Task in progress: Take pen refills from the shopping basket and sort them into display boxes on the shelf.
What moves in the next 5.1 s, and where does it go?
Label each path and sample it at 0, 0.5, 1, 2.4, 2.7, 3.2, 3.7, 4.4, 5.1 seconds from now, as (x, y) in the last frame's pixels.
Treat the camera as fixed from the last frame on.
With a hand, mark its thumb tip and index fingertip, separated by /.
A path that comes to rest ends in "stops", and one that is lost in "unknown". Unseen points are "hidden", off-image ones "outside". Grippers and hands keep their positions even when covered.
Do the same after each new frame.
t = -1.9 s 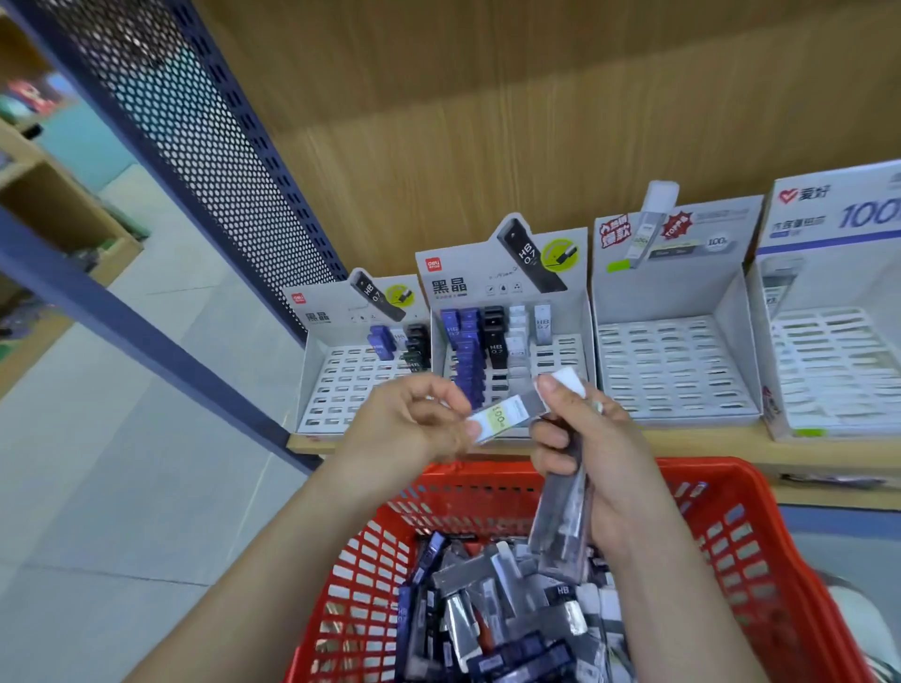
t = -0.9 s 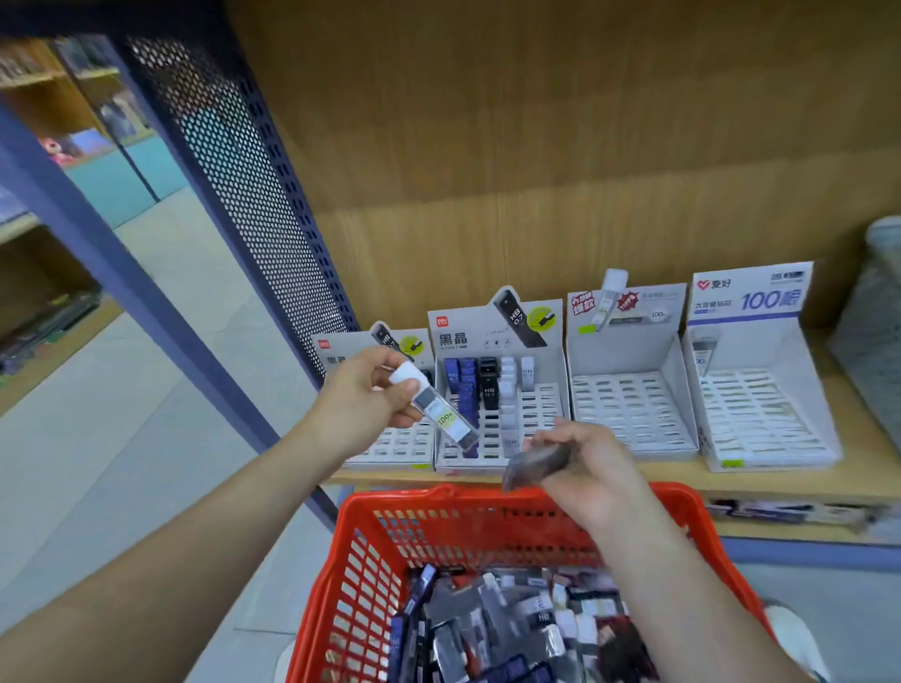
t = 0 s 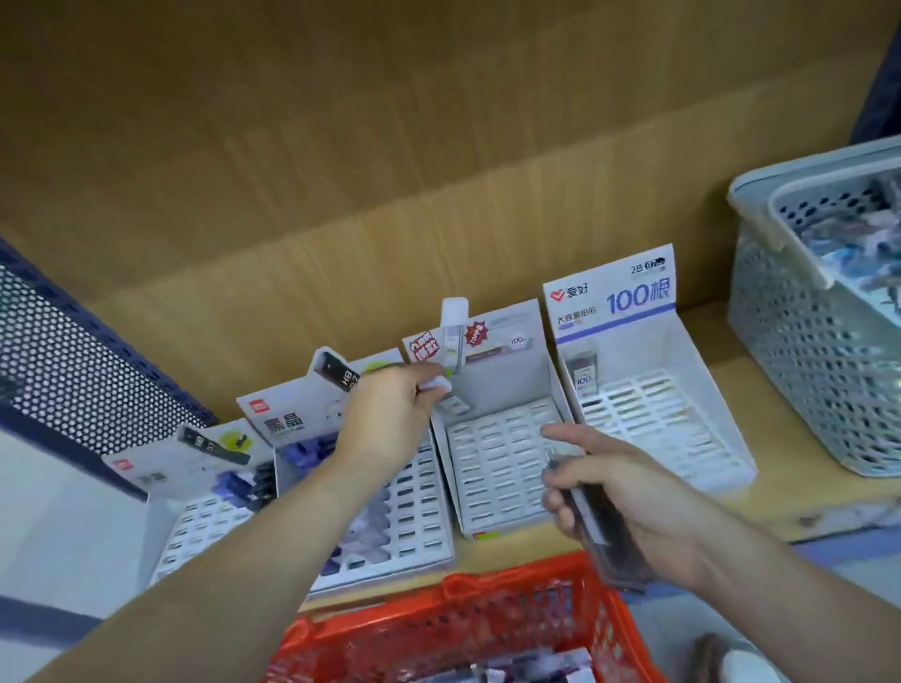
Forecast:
clear refill case with green label: (448, 397) (451, 415) (450, 417) (454, 402) stops
wide refill case with blue 100 label: (597, 524) (535, 512) (538, 533) (499, 489) (534, 414) (608, 360) (612, 371) (621, 357) (621, 357)
wide refill case with blue 100 label: (615, 524) (562, 511) (563, 529) (562, 520) (620, 471) (684, 472) (689, 457) (651, 420) (652, 353)
left hand: (440, 380)/(434, 387) (438, 389)/(445, 385) (432, 394)/(437, 392) (477, 444)/(485, 442) (498, 386)/(508, 367) (614, 339)/(620, 327) (586, 363)/(604, 346) (646, 376)/(650, 371) (659, 321)/(650, 320)
right hand: (541, 486)/(529, 434) (518, 464)/(508, 469) (515, 484)/(508, 484) (519, 475)/(500, 465) (563, 440)/(557, 438) (656, 440)/(656, 412) (701, 410)/(652, 409) (635, 437)/(635, 379) (688, 456)/(702, 417)

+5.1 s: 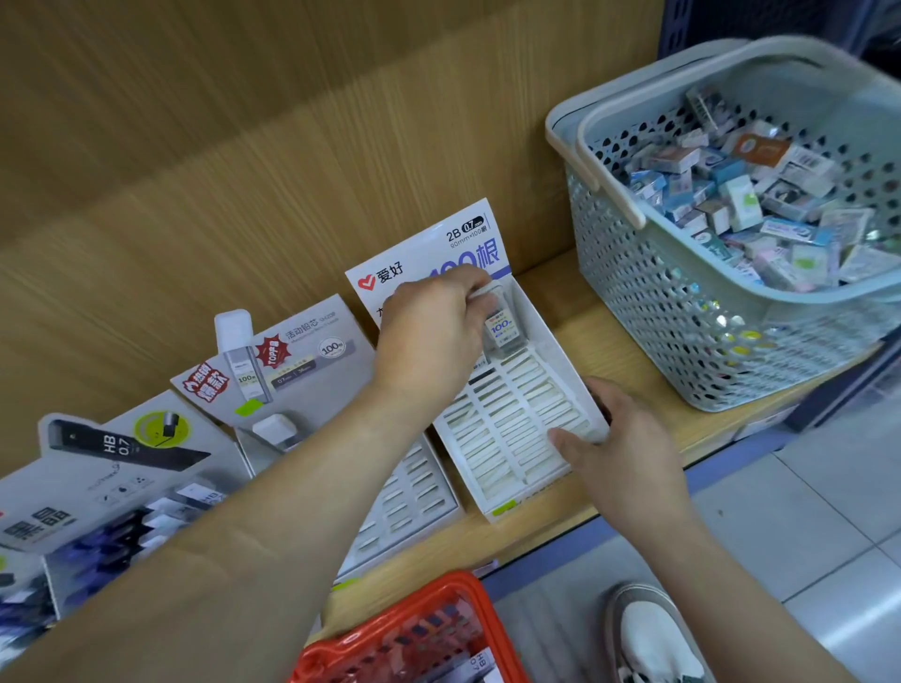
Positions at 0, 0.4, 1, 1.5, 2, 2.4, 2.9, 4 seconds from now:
left hand: (492, 287)/(486, 286) (496, 276)/(492, 268) (490, 301)/(493, 294) (463, 324)/(488, 302) outside outside outside outside
right hand: (554, 430)/(564, 382) (554, 432)/(566, 383) (555, 433)/(565, 384) (548, 433)/(561, 390) outside/(333, 668) outside outside outside

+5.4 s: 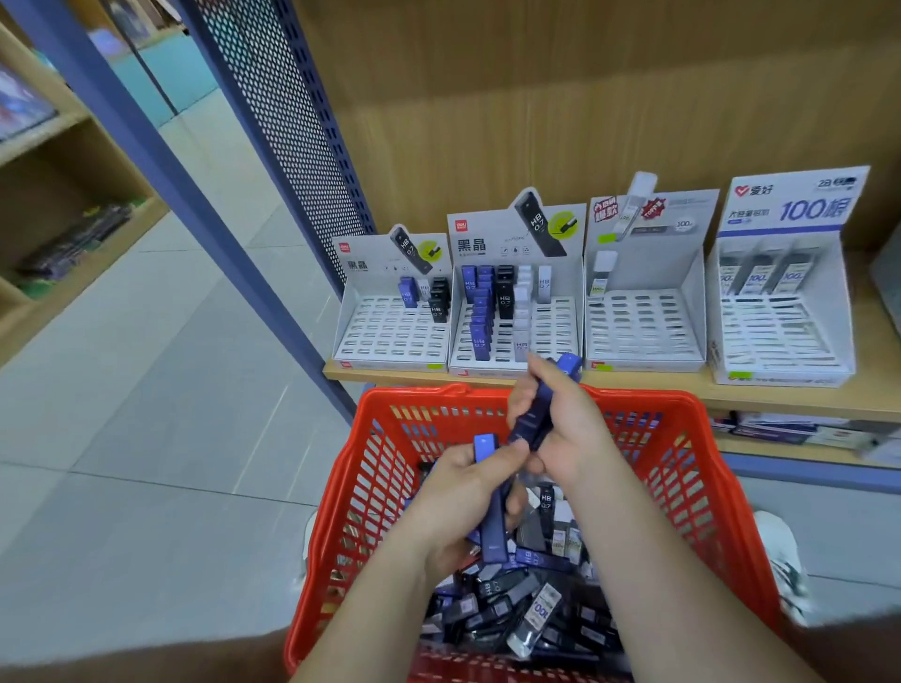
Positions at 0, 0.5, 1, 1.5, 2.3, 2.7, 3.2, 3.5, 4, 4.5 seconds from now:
bunch of blue refill cases: (542, 408) (470, 461) (483, 420) (511, 403) (571, 359) (574, 312) (558, 345) (559, 354) (552, 348) (491, 340)
blue HB refill case: hidden (401, 408) (440, 374) (452, 309) (455, 262) (458, 268) (468, 285) stops
blue HB refill case: hidden hidden hidden hidden hidden hidden hidden (555, 335) (521, 317) (457, 347)
left hand: (524, 440)/(539, 472) (397, 366)/(436, 389) (446, 344)/(443, 348) (436, 282)/(430, 284) (437, 255)/(445, 239) (447, 256)/(456, 248) (464, 267)/(467, 260) (462, 269)/(468, 266) (474, 260)/(484, 253) (448, 346)/(434, 339)
right hand: (521, 355)/(526, 375) (420, 444)/(423, 448) (439, 399)/(437, 392) (476, 397)/(476, 387) (541, 335)/(547, 329) (548, 305)/(550, 290) (533, 336)/(533, 321) (529, 341)/(530, 326) (520, 323)/(526, 325) (455, 337)/(461, 329)

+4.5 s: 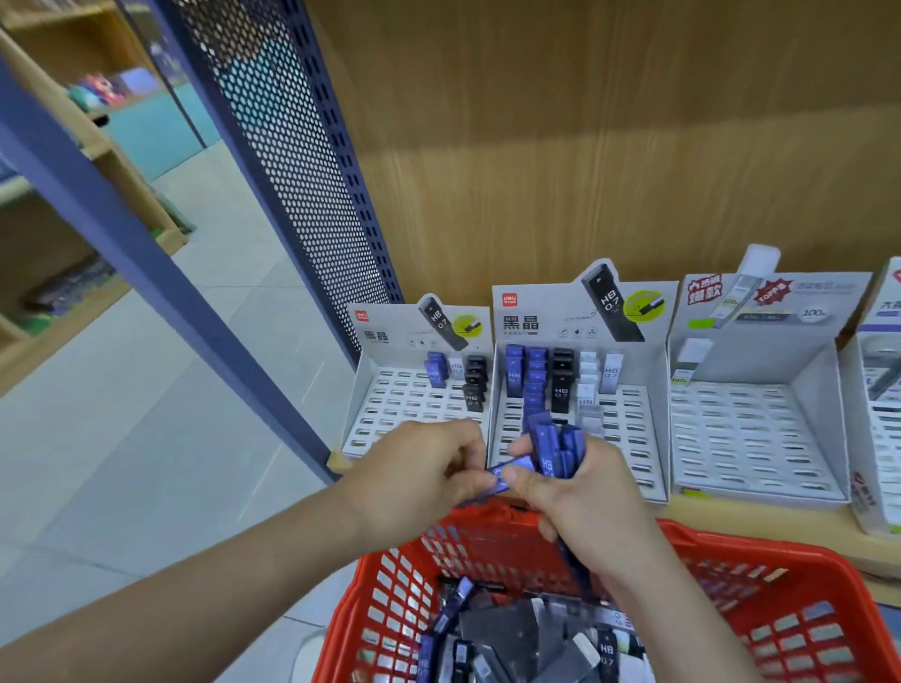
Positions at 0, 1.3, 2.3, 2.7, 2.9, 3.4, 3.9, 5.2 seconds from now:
bunch of blue refill cases: (560, 479) (566, 511) (538, 515) (513, 540) (511, 541) (525, 539) (542, 544) (622, 505)
blue HB refill case: (507, 475) (433, 381) (433, 381) (433, 381) (433, 381) (433, 381) hidden hidden
blue HB refill case: hidden (511, 442) (484, 492) (411, 389) (421, 391) (428, 394) hidden hidden
blue HB refill case: hidden hidden hidden (505, 515) (498, 505) (512, 493) (506, 485) (499, 387)
left hand: (497, 479)/(478, 470) (413, 377)/(426, 367) (487, 459)/(495, 441) (398, 384)/(402, 374) (405, 386)/(410, 373) (410, 387)/(424, 378) (491, 452)/(503, 413) (486, 372)/(495, 369)
right hand: (506, 463)/(515, 457) (514, 470)/(508, 456) (474, 470)/(481, 464) (493, 482)/(471, 465) (497, 474)/(468, 463) (508, 470)/(478, 467) (495, 461)/(482, 483) (640, 434)/(582, 419)

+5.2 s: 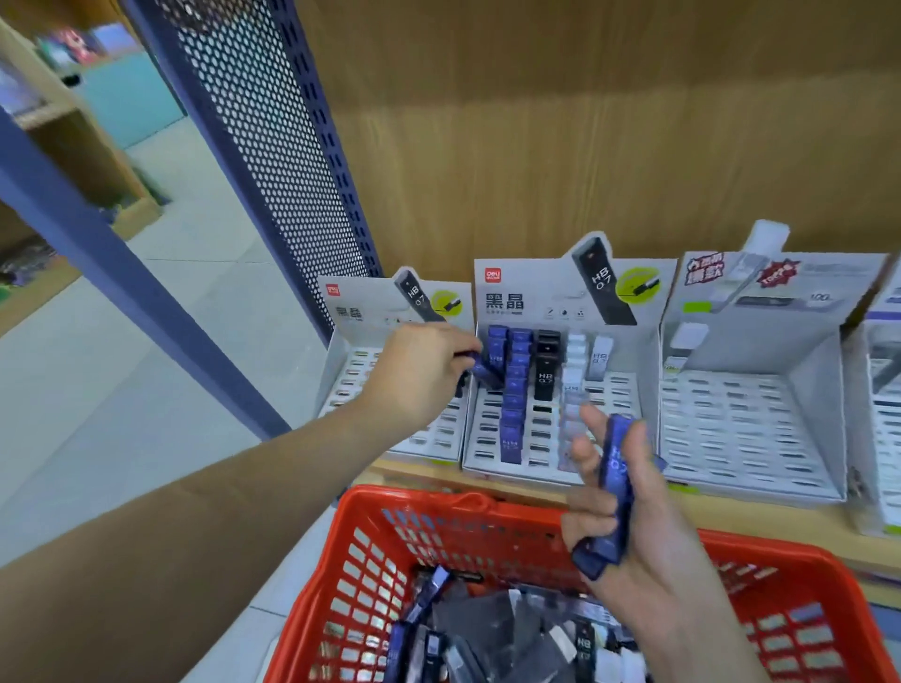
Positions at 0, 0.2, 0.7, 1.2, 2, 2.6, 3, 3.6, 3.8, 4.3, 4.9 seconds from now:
blue HB refill case: (481, 369) (488, 371) (497, 371) (498, 365) (500, 357) hidden hidden hidden hidden hidden hidden
blue HB refill case: (614, 479) (602, 485) (590, 460) (584, 447) (470, 343) (488, 378) (491, 382) (501, 379) (506, 378) hidden hidden
blue HB refill case: hidden hidden hidden (631, 497) (646, 454) (628, 454) (618, 451) (589, 418) (545, 368) (485, 387) (488, 390)
left hand: (469, 352)/(478, 350) (469, 355)/(477, 358) (487, 348)/(508, 345) (568, 365)/(566, 386) (428, 300)/(448, 305) (484, 352)/(489, 348) (486, 367)/(488, 369) (576, 389)/(583, 370) (528, 334)/(517, 332) (486, 358)/(468, 357) (492, 369)/(488, 352)
right hand: (631, 422)/(569, 405) (610, 420)/(551, 413) (592, 426)/(546, 415) (587, 419)/(563, 416) (650, 447)/(624, 432) (625, 449)/(607, 439) (621, 452)/(605, 440) (611, 433)/(586, 432) (628, 418)/(584, 430) (571, 502)/(583, 450) (588, 505)/(583, 454)

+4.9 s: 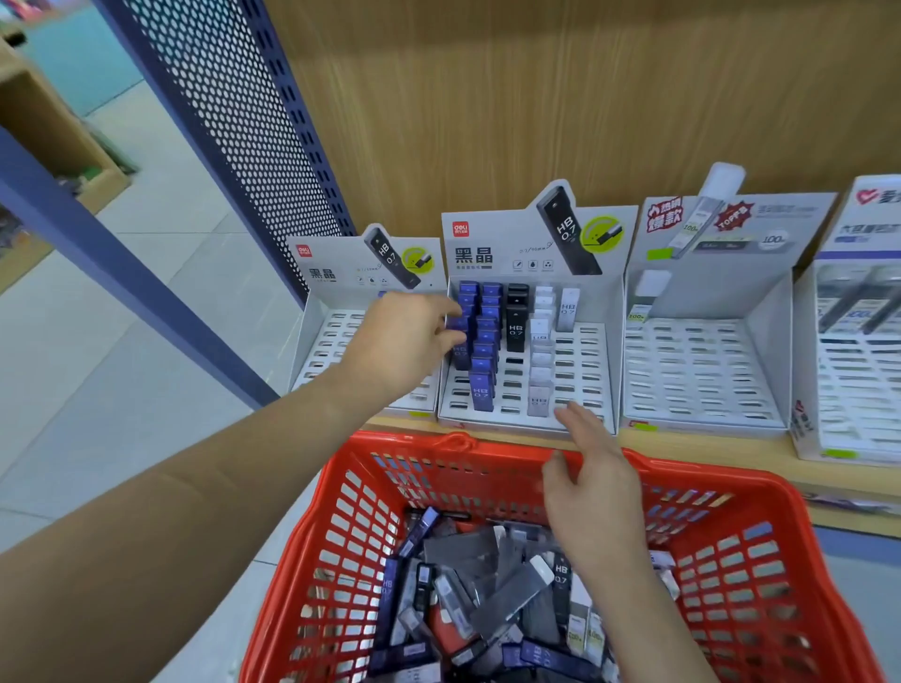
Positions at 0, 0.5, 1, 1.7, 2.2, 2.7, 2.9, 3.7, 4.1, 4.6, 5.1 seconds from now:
bunch of clear and white refill cases: hidden (599, 600) (608, 603) (584, 580) (596, 582) (534, 680) (548, 597) (580, 596) (556, 502) (517, 426) (512, 429)
black refill case: hidden hidden hidden (493, 656) (481, 662) (451, 643) (503, 654) (507, 567) (427, 444) (394, 354) (414, 347)
left hand: (461, 324)/(459, 309) (452, 582)/(446, 590) outside/(510, 638) (500, 599)/(495, 599) (456, 626)/(487, 619) (480, 611)/(516, 619) (525, 616)/(552, 630) (545, 524)/(538, 517) (450, 391)/(451, 430) (403, 341)/(409, 334) (396, 343)/(409, 332)
right hand: (556, 448)/(552, 402) (595, 638)/(600, 572) (579, 629)/(649, 596) (589, 571)/(588, 588) (591, 586)/(585, 585) outside/(476, 611) (536, 611)/(485, 603) (514, 578)/(507, 519) (497, 484)/(511, 456) (481, 439)/(474, 415) (476, 439)/(474, 409)

